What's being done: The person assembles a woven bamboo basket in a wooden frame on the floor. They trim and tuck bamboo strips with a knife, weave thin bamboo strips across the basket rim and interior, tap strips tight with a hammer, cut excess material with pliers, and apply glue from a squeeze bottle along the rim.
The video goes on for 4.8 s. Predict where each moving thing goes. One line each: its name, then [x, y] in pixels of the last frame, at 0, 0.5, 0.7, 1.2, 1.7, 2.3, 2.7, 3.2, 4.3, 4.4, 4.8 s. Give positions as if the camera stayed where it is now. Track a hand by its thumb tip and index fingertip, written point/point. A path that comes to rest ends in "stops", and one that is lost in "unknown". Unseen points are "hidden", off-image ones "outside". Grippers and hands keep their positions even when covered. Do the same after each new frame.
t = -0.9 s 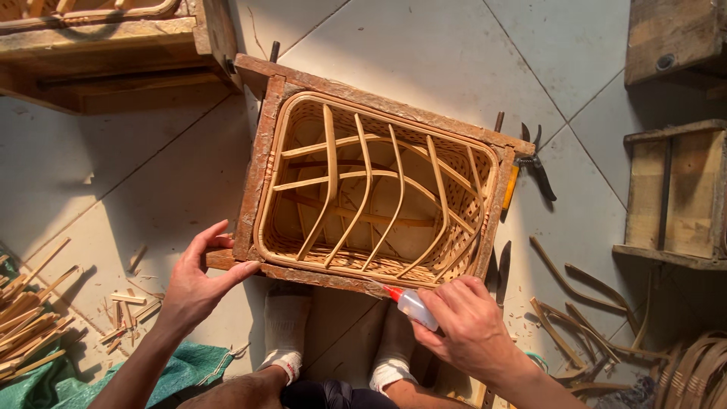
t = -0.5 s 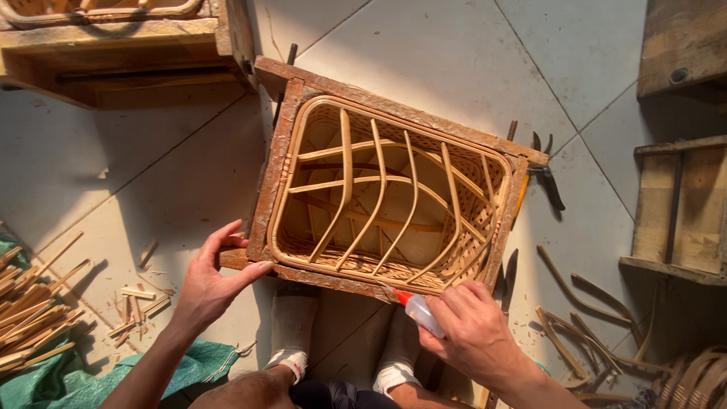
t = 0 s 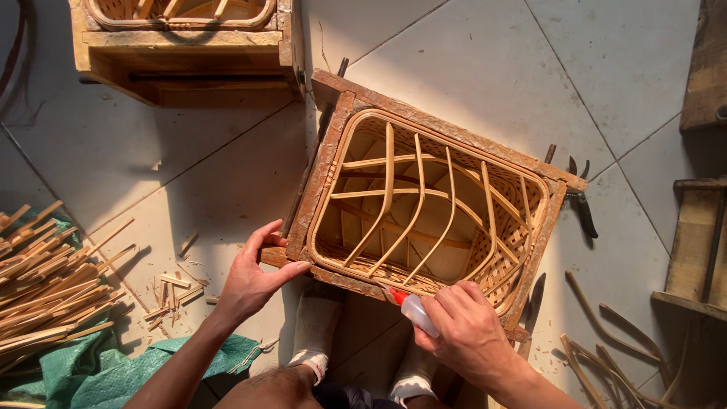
white glue bottle with red tip: [417, 311] [387, 296] [389, 297] [372, 282] [341, 192] [340, 162] [357, 129] [356, 115] [428, 140] [427, 138] [463, 148]
light wooden frame with bamboo basket: [187, 40] [187, 40] [187, 40] [187, 40] [187, 40] [187, 40] [187, 40] [187, 40] [187, 40] [187, 40] outside
left hand: [303, 268]/[278, 220] [304, 267]/[280, 221] [304, 267]/[280, 221] [300, 263]/[281, 220] [302, 240]/[298, 224] [300, 241]/[296, 226] [298, 242]/[295, 226] [297, 243]/[294, 227] [200, 54]/[163, 58] [201, 37]/[185, 58] outside
right hand: [421, 325]/[425, 302] [394, 308]/[398, 289] [391, 308]/[394, 286] [377, 295]/[378, 269] [366, 188]/[335, 169] [360, 158]/[338, 148] [380, 118]/[348, 108] [369, 104]/[351, 97] [430, 160]/[440, 129] [430, 158]/[438, 126] [465, 169]/[474, 130]

